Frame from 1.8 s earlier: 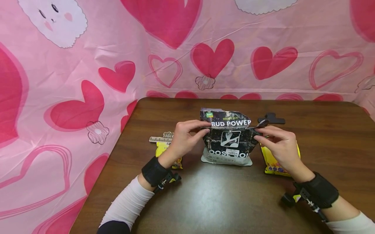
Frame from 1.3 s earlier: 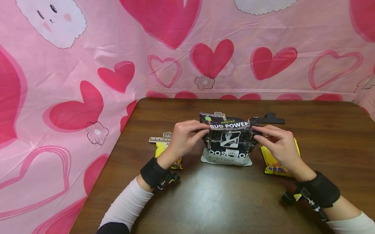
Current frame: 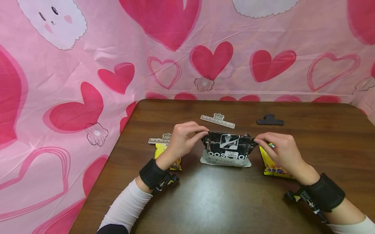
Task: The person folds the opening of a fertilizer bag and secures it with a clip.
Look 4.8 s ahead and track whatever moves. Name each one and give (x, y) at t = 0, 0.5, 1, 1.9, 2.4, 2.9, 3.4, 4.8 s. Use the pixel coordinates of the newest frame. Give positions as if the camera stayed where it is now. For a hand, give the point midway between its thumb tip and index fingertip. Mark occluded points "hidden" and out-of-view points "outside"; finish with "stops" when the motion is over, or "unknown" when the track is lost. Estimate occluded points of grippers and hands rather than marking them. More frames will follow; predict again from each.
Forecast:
left hand: (206, 132) (206, 133) (208, 132) (222, 137) (223, 138) (224, 139) (224, 139) (220, 139)
right hand: (254, 142) (254, 143) (251, 141) (233, 140) (227, 140) (228, 140) (227, 141) (236, 143)

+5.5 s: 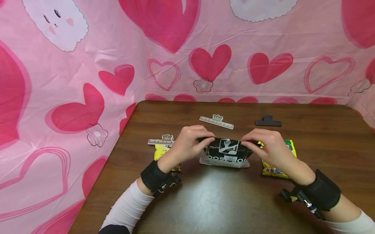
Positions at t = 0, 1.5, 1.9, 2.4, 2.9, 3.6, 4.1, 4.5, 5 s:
left hand: (213, 140) (206, 137) (205, 138) (206, 137) (205, 139) stops
right hand: (240, 145) (248, 145) (251, 145) (250, 145) (249, 145) (232, 123) (226, 120) (220, 118) (217, 120)

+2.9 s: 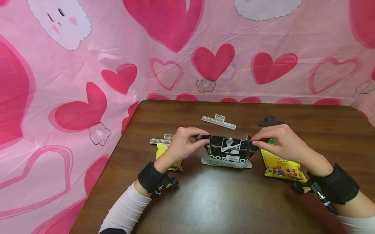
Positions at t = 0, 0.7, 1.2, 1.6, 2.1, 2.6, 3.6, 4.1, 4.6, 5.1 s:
white piano-key clip: (219, 122) (219, 122) (219, 122) (219, 122) (219, 122) (219, 122) (224, 121) (224, 118) (227, 122) (234, 119)
right hand: (252, 145) (235, 123) (229, 120) (222, 118) (219, 120) (221, 120) (222, 116) (223, 115) (225, 118) (234, 116)

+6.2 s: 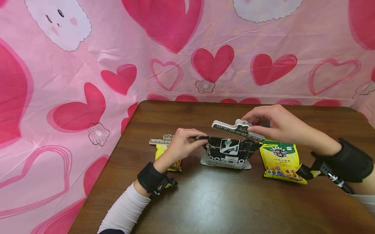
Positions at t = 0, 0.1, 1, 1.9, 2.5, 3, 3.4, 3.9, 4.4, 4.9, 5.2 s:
white piano-key clip: (238, 130) (238, 131) (233, 139) (232, 142) (231, 142) (231, 143) (231, 143) (231, 142) (231, 142) (225, 137) (221, 133)
left hand: (206, 140) (206, 141) (206, 141) (205, 141) (205, 141) (205, 142) (206, 142) (205, 142) (205, 142) (200, 138) (197, 132)
right hand: (244, 128) (244, 129) (237, 135) (235, 139) (234, 139) (233, 140) (234, 141) (240, 144) (247, 151) (242, 144) (237, 139)

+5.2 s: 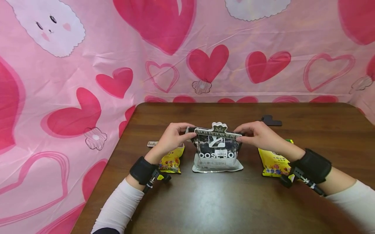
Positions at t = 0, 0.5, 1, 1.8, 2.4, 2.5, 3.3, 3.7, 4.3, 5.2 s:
black and white fertilizer bag: (217, 150) (216, 150) (214, 148) (212, 147) (209, 145) stops
left hand: (194, 133) (191, 127) (190, 128) (190, 131) (193, 126) (198, 125) (250, 145) (257, 149) (256, 150) (257, 142)
right hand: (234, 139) (229, 133) (227, 132) (226, 134) (235, 131) (240, 130) (296, 144) (298, 149) (293, 151) (292, 146)

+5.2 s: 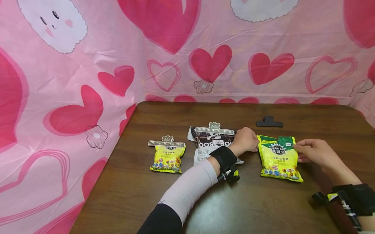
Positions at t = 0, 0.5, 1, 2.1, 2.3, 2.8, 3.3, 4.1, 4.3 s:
yellow and green fertilizer bag: (279, 158) (274, 150) (267, 140) (266, 140) (266, 140) (266, 141) (265, 141) stops
left hand: (258, 143) (255, 135) (249, 129) (246, 127) (247, 128) (254, 130) stops
right hand: (293, 148) (290, 139) (287, 133) (289, 131) (289, 132) (286, 133) (285, 134) (281, 136) (281, 137)

